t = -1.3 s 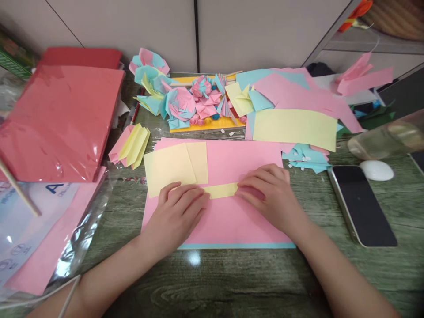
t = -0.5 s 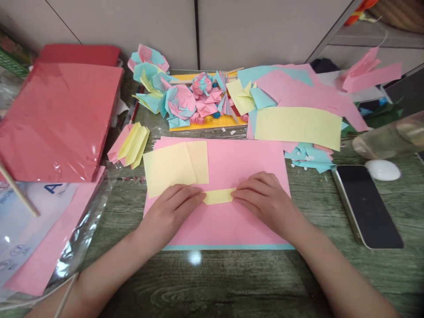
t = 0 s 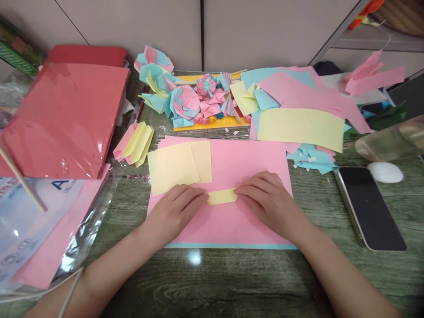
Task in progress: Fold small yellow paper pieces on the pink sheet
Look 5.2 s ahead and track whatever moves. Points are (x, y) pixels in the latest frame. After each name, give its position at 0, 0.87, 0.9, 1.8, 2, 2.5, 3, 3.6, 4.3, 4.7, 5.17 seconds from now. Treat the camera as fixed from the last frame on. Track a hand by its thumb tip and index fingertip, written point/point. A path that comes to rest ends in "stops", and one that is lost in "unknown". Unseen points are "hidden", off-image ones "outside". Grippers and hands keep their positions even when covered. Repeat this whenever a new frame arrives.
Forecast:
left hand: (199, 206)/(209, 197) (203, 204)/(205, 203) (202, 203)/(205, 202) (204, 199)/(203, 199) (203, 198)/(202, 198) (203, 197)/(205, 194) (201, 198)/(203, 193) (201, 198)/(203, 197) (202, 198)/(200, 199) (202, 198)/(199, 200) (199, 198)/(204, 195)

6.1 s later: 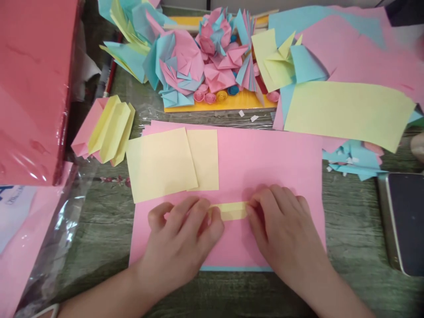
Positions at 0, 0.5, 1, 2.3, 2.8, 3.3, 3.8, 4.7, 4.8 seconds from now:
folded yellow paper strip: (229, 211) (227, 209) (226, 210) (233, 212) (236, 208) (241, 222) (238, 214) (238, 208) (238, 206)
left hand: (198, 221)/(217, 214) (208, 248)/(223, 220) (228, 245)/(234, 212) (211, 227)/(219, 214) (216, 226)/(225, 221) (217, 242)/(228, 234) (210, 231)/(218, 225) (209, 227)/(221, 215) (210, 227)/(222, 214)
right hand: (253, 207)/(254, 211) (252, 207)/(254, 212) (252, 208)/(254, 211) (257, 207)/(258, 206) (247, 229)/(252, 208) (264, 223)/(256, 226) (264, 224)/(264, 227) (267, 212)/(258, 211) (270, 211)/(259, 209)

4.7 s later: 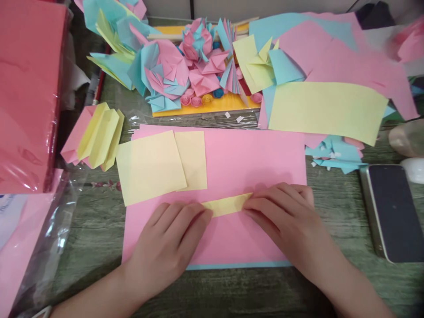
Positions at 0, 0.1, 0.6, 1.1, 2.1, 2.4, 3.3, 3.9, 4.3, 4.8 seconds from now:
left hand: (199, 226)/(210, 214) (199, 226)/(210, 213) (198, 230)/(212, 212) (192, 241)/(209, 220) (194, 228)/(209, 212) (195, 221)/(207, 212) (198, 215)/(207, 211) (196, 218)/(208, 216) (200, 216)/(205, 215) (201, 213)/(201, 213)
right hand: (254, 208)/(246, 208) (257, 207)/(247, 206) (258, 206)/(245, 196) (254, 207)/(245, 200) (256, 208)/(245, 199) (253, 210)/(245, 209) (244, 208)/(243, 204) (248, 205)/(245, 203) (245, 204)/(243, 202) (243, 203)/(245, 202)

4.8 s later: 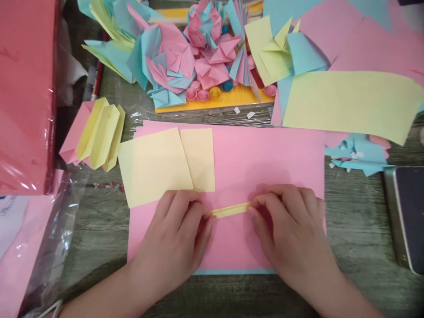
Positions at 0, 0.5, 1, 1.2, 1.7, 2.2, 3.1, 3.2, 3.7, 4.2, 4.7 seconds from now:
left hand: (208, 218)/(209, 217) (209, 217)/(207, 219) (207, 218)/(203, 222) (207, 217)/(203, 222) (199, 218)/(214, 211) (203, 217)/(236, 213) (239, 260)/(237, 216) (239, 261)/(238, 216) (231, 268)/(228, 227) (194, 255)/(213, 228) (196, 257)/(212, 229)
right hand: (253, 208)/(255, 206) (252, 206)/(255, 207) (253, 207)/(257, 208) (252, 207)/(257, 209) (253, 206)/(261, 205) (254, 206)/(258, 200) stops

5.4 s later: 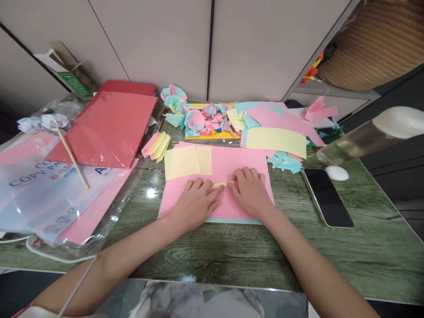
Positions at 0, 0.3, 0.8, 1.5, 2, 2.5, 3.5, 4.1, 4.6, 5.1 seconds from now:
left hand: (220, 201)/(224, 187) (221, 194)/(223, 186) (214, 185)/(217, 187) (214, 181)/(217, 182) (217, 182)/(217, 176) (220, 182)/(219, 177) (216, 180)/(219, 178) (220, 187)/(220, 179) (223, 189)/(222, 190) (223, 189)/(222, 194)
right hand: (233, 182)/(235, 180) (230, 184)/(233, 180) (227, 187)/(230, 185) (229, 185)/(229, 182) (232, 183)/(234, 182) (236, 179)/(237, 180) (236, 181)/(230, 177) (231, 183)/(235, 177) (228, 185)/(229, 182) (239, 175)/(240, 179)

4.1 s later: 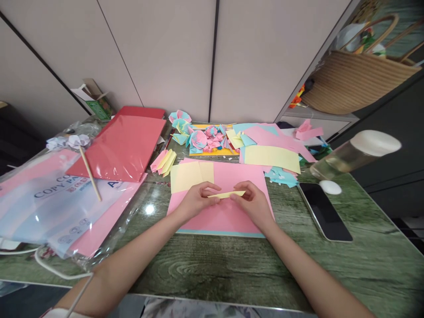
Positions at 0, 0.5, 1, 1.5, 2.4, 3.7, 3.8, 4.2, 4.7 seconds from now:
folded yellow paper strip: (226, 194) (227, 196) (227, 195) (234, 189) (229, 199) (233, 198) (233, 198) (233, 198) (227, 191)
left hand: (222, 199)/(222, 192) (225, 201)/(224, 202) (225, 201)/(224, 206) (218, 192)/(222, 196) (224, 203)/(221, 207) (225, 207)/(224, 207) (226, 207)/(224, 207) (228, 207)/(224, 207) (218, 197)/(215, 197)
right hand: (232, 195)/(235, 190) (229, 198)/(230, 195) (239, 189)/(240, 192) (246, 184)/(247, 187) (235, 193)/(236, 195) (243, 187)/(243, 195) (243, 185)/(243, 193) (242, 184)/(244, 195) (252, 178)/(248, 184)

